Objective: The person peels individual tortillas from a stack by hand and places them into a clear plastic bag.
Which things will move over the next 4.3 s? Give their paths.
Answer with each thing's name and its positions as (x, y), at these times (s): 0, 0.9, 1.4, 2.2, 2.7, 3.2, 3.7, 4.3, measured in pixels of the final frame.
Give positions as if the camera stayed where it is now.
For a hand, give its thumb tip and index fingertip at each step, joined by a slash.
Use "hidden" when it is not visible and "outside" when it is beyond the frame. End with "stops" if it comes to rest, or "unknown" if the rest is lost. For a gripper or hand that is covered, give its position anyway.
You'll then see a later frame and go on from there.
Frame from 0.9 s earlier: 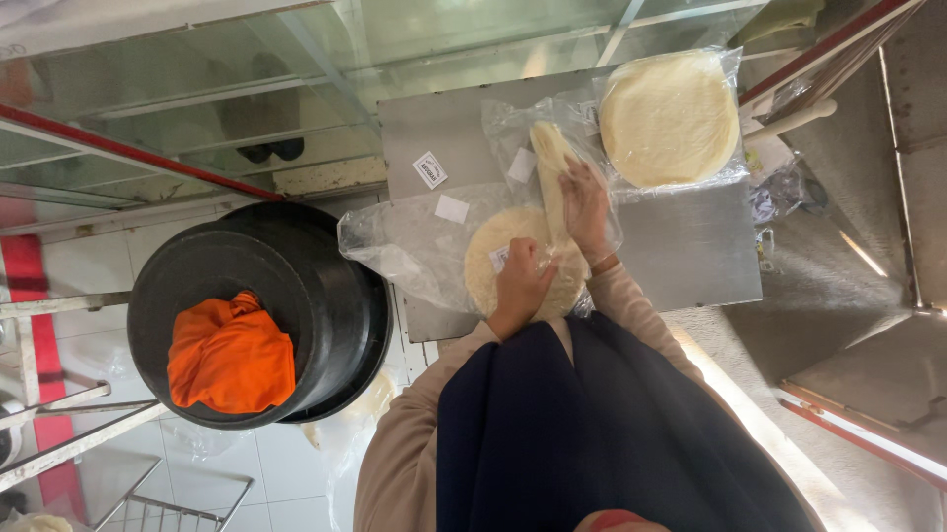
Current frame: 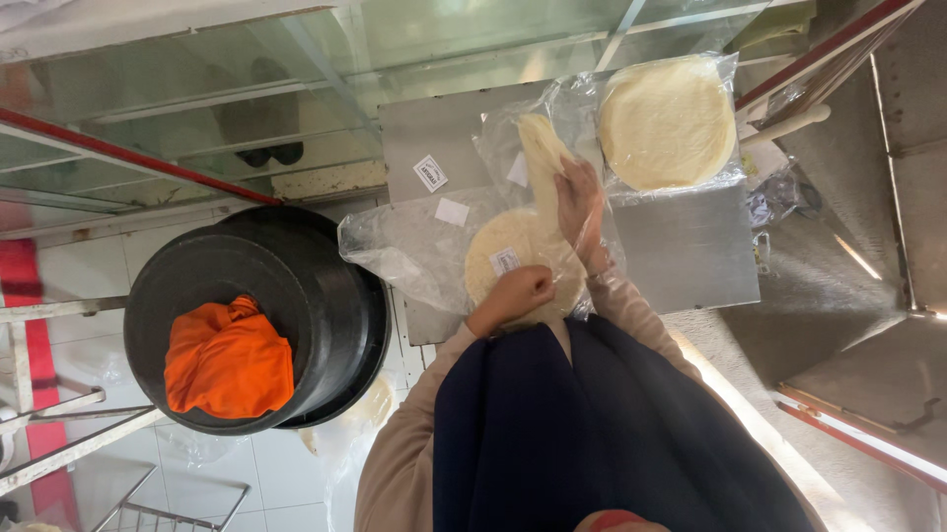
small bunch of tortillas: (546, 168) (548, 189) (540, 197) (532, 203) (542, 197) stops
clear plastic bag: (547, 185) (558, 212) (551, 220) (544, 222) (546, 221) stops
left hand: (555, 296)/(543, 288) (526, 193)/(541, 187) (492, 202)/(507, 205) (494, 207)/(475, 199) (520, 218)/(481, 190) (500, 218)/(473, 191) (500, 223)/(479, 198) (502, 222)/(482, 198)
right hand: (559, 177)/(563, 158) (566, 205)/(569, 182) (553, 199)/(551, 184) (564, 195)/(561, 174) (558, 209)/(555, 183) (544, 199)/(564, 170) (543, 194)/(576, 168) (544, 196)/(569, 167)

